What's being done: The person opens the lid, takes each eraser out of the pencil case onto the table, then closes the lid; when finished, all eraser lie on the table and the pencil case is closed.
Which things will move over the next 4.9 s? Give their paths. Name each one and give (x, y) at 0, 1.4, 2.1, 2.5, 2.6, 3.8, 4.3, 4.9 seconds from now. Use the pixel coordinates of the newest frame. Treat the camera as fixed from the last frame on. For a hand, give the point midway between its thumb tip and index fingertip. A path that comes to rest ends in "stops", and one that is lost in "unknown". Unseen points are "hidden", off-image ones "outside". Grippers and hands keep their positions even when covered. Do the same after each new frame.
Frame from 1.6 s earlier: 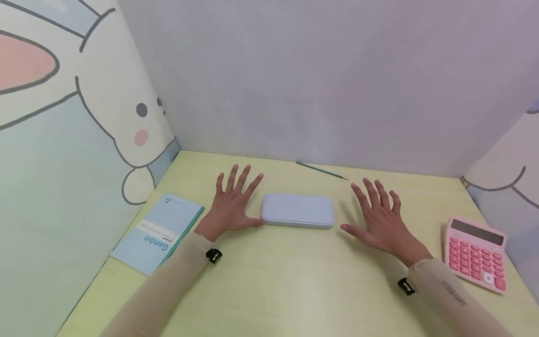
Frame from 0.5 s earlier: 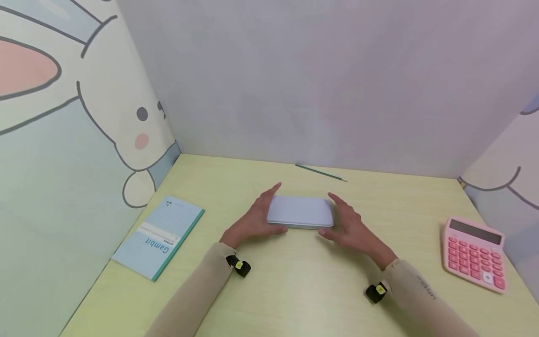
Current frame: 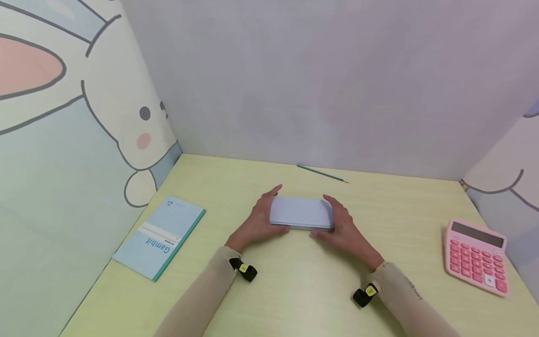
left hand: (285, 208) (286, 205) (285, 206) (285, 205) (285, 205) (275, 201) stops
right hand: (320, 215) (315, 215) (319, 215) (320, 215) (323, 214) (334, 186) (346, 184) (327, 202)

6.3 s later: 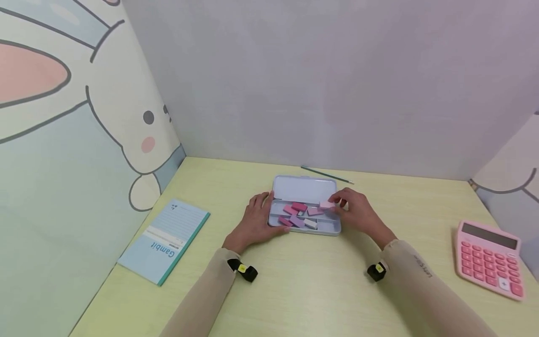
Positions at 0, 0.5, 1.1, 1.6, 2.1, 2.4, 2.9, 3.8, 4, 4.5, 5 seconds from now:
pale pink eraser: (327, 205) (346, 204) (353, 208) (353, 209) hidden hidden hidden hidden hidden (354, 210) (354, 210)
lilac-pink eraser: (315, 212) (315, 212) (315, 212) (315, 212) (315, 212) (315, 212) (315, 212) (340, 203) (352, 205) (371, 209) (376, 211)
right hand: (333, 207) (353, 207) (360, 213) (359, 212) (343, 207) (331, 210) (320, 214) (347, 207) (359, 207) (380, 212) (383, 217)

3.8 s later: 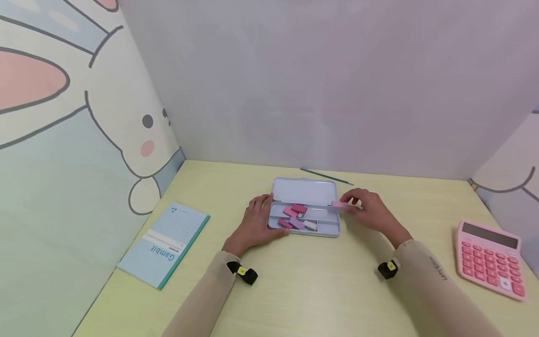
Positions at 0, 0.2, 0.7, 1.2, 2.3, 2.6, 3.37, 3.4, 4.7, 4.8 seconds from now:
lilac-pink eraser: (339, 204) (351, 206) (370, 210) (375, 212) stops
dark pink eraser: (299, 208) (299, 208) (299, 208) (299, 208) (299, 208) (299, 208) (298, 208) (298, 208) (334, 205) (339, 206)
right hand: (346, 207) (358, 208) (380, 213) (383, 217) (346, 203) (325, 201) (302, 211) (303, 212) (341, 208) (346, 209)

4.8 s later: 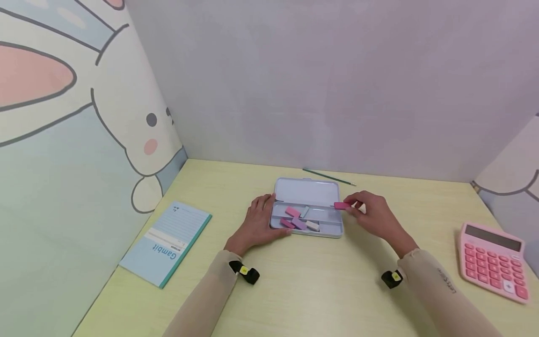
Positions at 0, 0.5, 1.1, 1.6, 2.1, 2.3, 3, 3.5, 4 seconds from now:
dark pink eraser: (342, 206) (356, 215) (357, 222) stops
white eraser: (312, 226) (312, 226) (312, 226) (312, 226) (312, 226) (312, 226) (312, 224) (314, 223) (342, 218)
right hand: (349, 209) (365, 218) (364, 226) (361, 219) (341, 219) (332, 219) (312, 228) (318, 224) (349, 218)

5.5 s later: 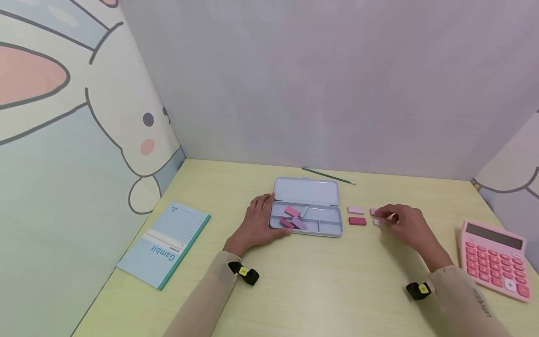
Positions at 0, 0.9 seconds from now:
right hand: (383, 221) (330, 210)

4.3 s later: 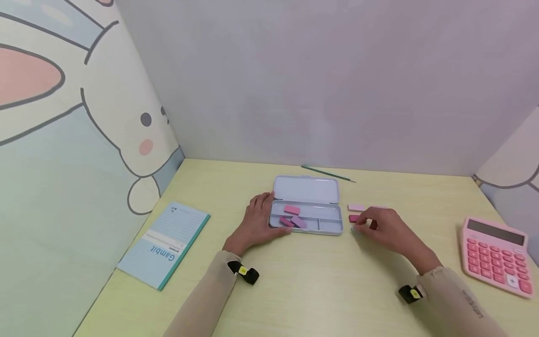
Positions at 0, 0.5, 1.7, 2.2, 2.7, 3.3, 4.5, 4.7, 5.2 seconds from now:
purple eraser: (299, 222) (299, 222) (301, 221) (318, 219) (346, 216) (378, 226) (384, 233) stops
right hand: (360, 231) (327, 223) (301, 220) (319, 216) (352, 216) (388, 225) (396, 231) (389, 225) (345, 210)

